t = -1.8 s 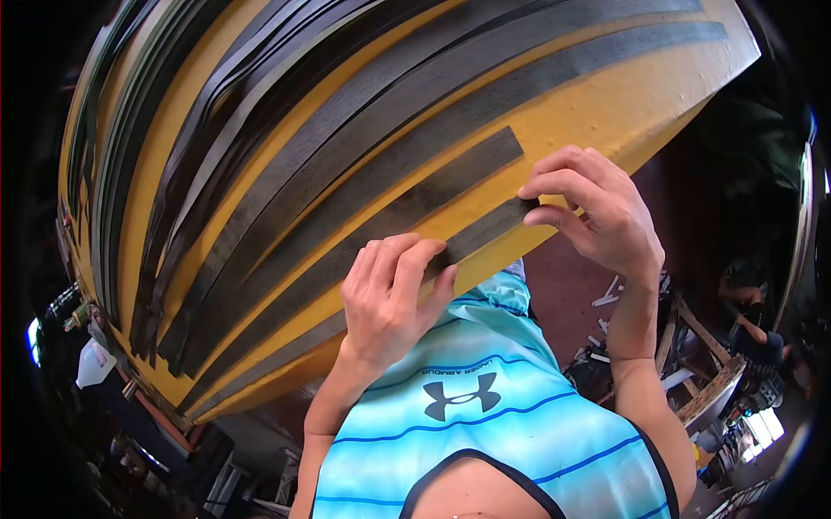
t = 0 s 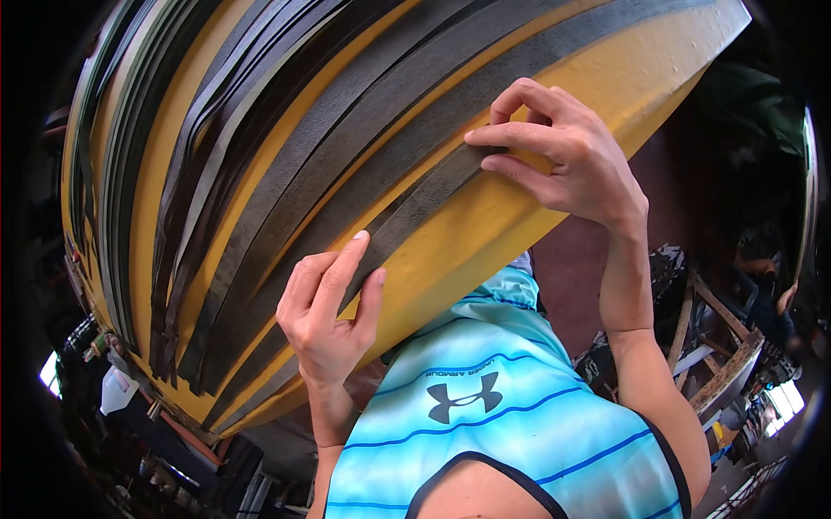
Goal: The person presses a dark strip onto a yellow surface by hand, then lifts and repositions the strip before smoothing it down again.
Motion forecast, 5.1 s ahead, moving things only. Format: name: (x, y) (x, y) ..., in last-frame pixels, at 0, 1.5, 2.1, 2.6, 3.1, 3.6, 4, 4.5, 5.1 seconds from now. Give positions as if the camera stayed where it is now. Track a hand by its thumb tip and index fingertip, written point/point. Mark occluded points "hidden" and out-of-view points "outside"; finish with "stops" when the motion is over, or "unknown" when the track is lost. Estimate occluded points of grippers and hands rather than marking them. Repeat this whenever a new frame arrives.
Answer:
right hand: (492, 165)/(471, 141) (499, 155)/(485, 134) (504, 167)/(484, 135) (498, 170)/(487, 146) (496, 169)/(487, 147) (496, 167)/(486, 149) (480, 172)/(489, 149) (472, 179)/(486, 147) (489, 174)/(484, 145)

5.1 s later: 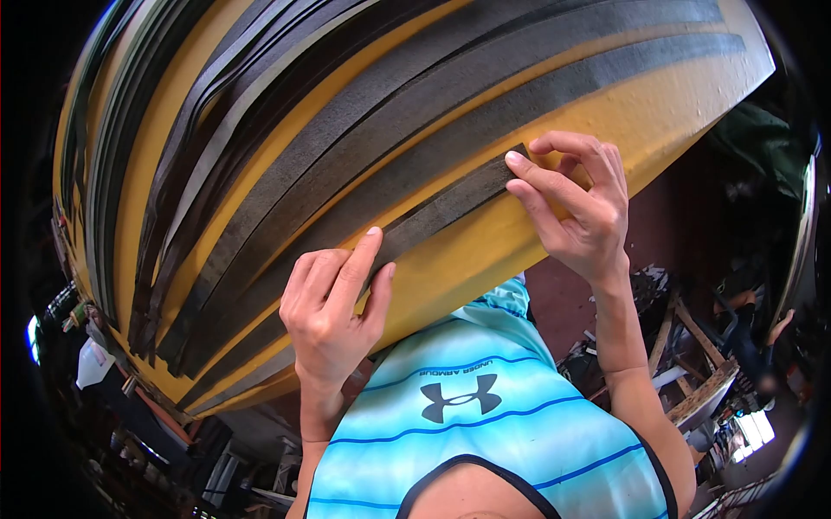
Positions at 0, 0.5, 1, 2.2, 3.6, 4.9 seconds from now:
dark grey strip: (404, 235) (407, 234) (405, 235) (400, 237) (394, 241) (401, 257)
black strip: (388, 228) (388, 228) (388, 228) (388, 228) (388, 228) (370, 258)
left hand: (377, 266)/(377, 231) (379, 267)/(379, 233) (375, 269)/(379, 232) (381, 266)/(382, 230) (388, 260)/(383, 232) (353, 311)/(340, 284)
right hand: (510, 191)/(512, 162) (537, 180)/(522, 149) (485, 208)/(480, 187) (485, 208)/(461, 190) (422, 293)/(401, 242) (524, 192)/(506, 166)

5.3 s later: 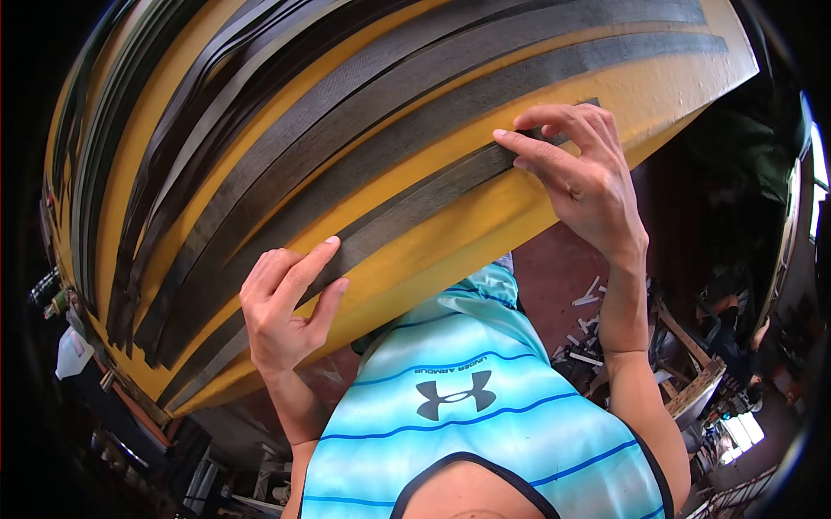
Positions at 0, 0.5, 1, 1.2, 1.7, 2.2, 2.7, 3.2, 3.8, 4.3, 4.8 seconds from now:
dark grey strip: (403, 214) (399, 214) (399, 217) (397, 217) (387, 222) (384, 222) (376, 226) (374, 229) (366, 234) (356, 245) (356, 241)
black strip: (370, 218) (368, 217) (361, 217) (365, 220) (355, 223) (362, 223) (360, 224) (367, 222) (240, 316) stops
right hand: (521, 166)/(502, 139) (509, 169)/(494, 148) (498, 184)/(475, 157) (495, 183)/(479, 161) (471, 196)/(455, 173) (463, 199)/(446, 179) (453, 204)/(433, 184) unknown

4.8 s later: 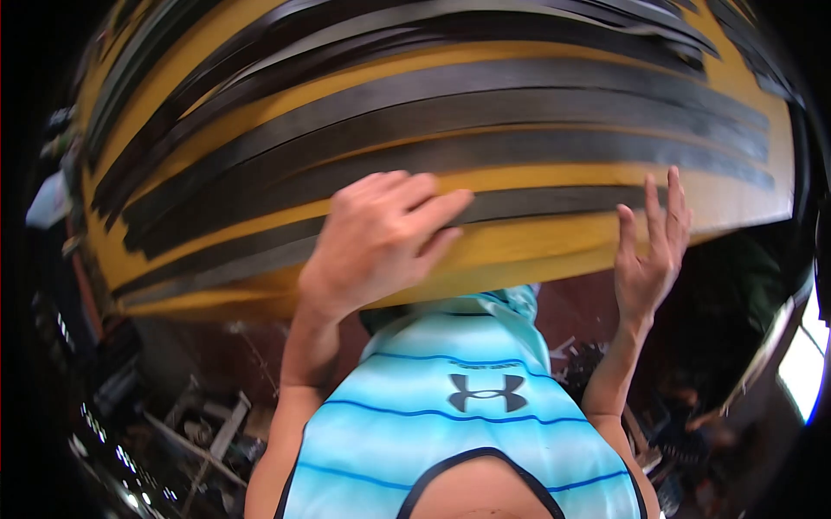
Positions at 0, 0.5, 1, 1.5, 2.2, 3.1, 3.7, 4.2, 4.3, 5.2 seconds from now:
dark grey strip: (470, 208) (333, 249) (389, 227) (346, 237) (342, 241) (470, 213) (469, 210) (465, 209) (462, 209) (445, 212)
black strip: (286, 235) (286, 235) (286, 235) (286, 235) (286, 235) (419, 204) (420, 204) (416, 205) (413, 206) (398, 208)
left hand: (444, 230)/(465, 197) (424, 250)/(438, 207) (350, 251)/(335, 223) (332, 257)/(320, 230) (279, 272)/(280, 239) (344, 274)/(331, 222) (357, 262)/(353, 219) (357, 263)/(355, 222) stops
right hand: (610, 209)/(636, 170) (472, 233)/(453, 195) (490, 224)/(486, 196) (492, 220)/(489, 190) (493, 223)/(490, 191) (567, 212)/(564, 188) (557, 215)/(552, 188) (557, 213)/(553, 185) (553, 214)/(552, 187) (528, 216)/(525, 191)

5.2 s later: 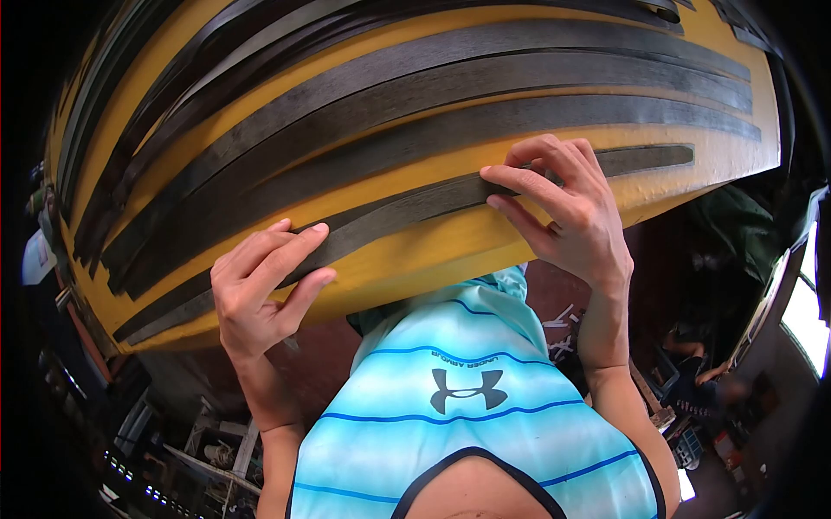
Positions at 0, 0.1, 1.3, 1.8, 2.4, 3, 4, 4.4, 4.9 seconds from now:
dark grey strip: (405, 210) (402, 210) (380, 218) (371, 220) (362, 223) (357, 225) (400, 209) (386, 216) (369, 223)
black strip: (357, 211) (354, 213) (345, 216) (345, 215) (347, 213) (347, 212) (355, 209) (353, 212) (320, 225)
left hand: (325, 274)/(317, 231) (325, 273)/(317, 230) (328, 266)/(321, 228) (324, 262)/(320, 227) (328, 259)/(323, 226) (331, 254)/(323, 222) (321, 252)/(319, 223) (325, 256)/(323, 221) (278, 274)/(273, 242)
right hand: (498, 199)/(491, 174) (497, 199)/(491, 174) (471, 204)/(457, 184) (452, 208)/(443, 185) (417, 223)/(401, 199) (397, 227)/(382, 207) (480, 238)/(490, 161) (435, 234)/(426, 196) (420, 225)/(410, 203)

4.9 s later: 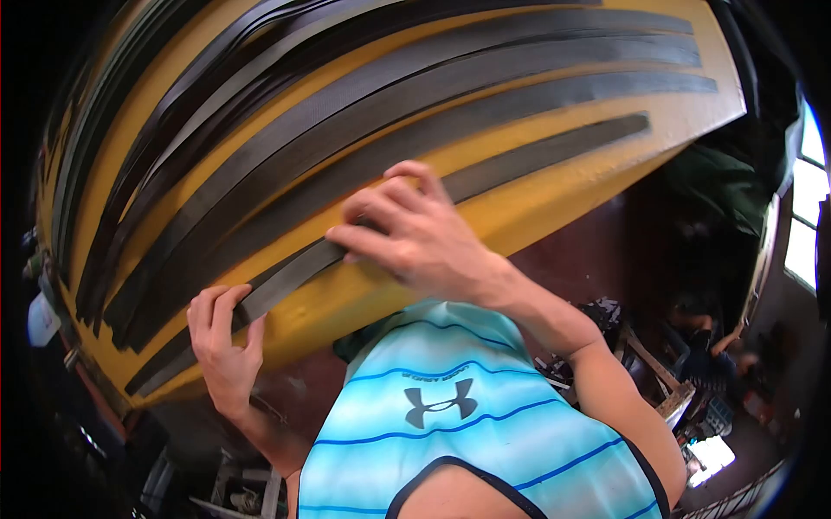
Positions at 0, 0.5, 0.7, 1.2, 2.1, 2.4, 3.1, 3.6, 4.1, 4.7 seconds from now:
dark grey strip: (318, 258) (337, 250) (361, 250) (373, 237) (358, 244) (354, 245) (349, 246) (344, 249) (340, 251) (334, 263)
black strip: (279, 266) (288, 265) (314, 258) (328, 246) (314, 252) (310, 254) (306, 256) (304, 257) (303, 259) (305, 265)
left hand: (253, 315)/(241, 286) (253, 321)/(243, 298) (278, 316)/(267, 293) (299, 313)/(276, 278) (293, 304)/(284, 276) stops
right hand: (360, 252)/(346, 235) (434, 213)/(419, 191) (485, 196)/(470, 173) (485, 206)/(470, 181) (451, 215)/(440, 194) (449, 212)/(438, 189) (452, 211)/(435, 186) (426, 220)/(416, 198) (409, 230)/(393, 208) (397, 246)/(378, 228)

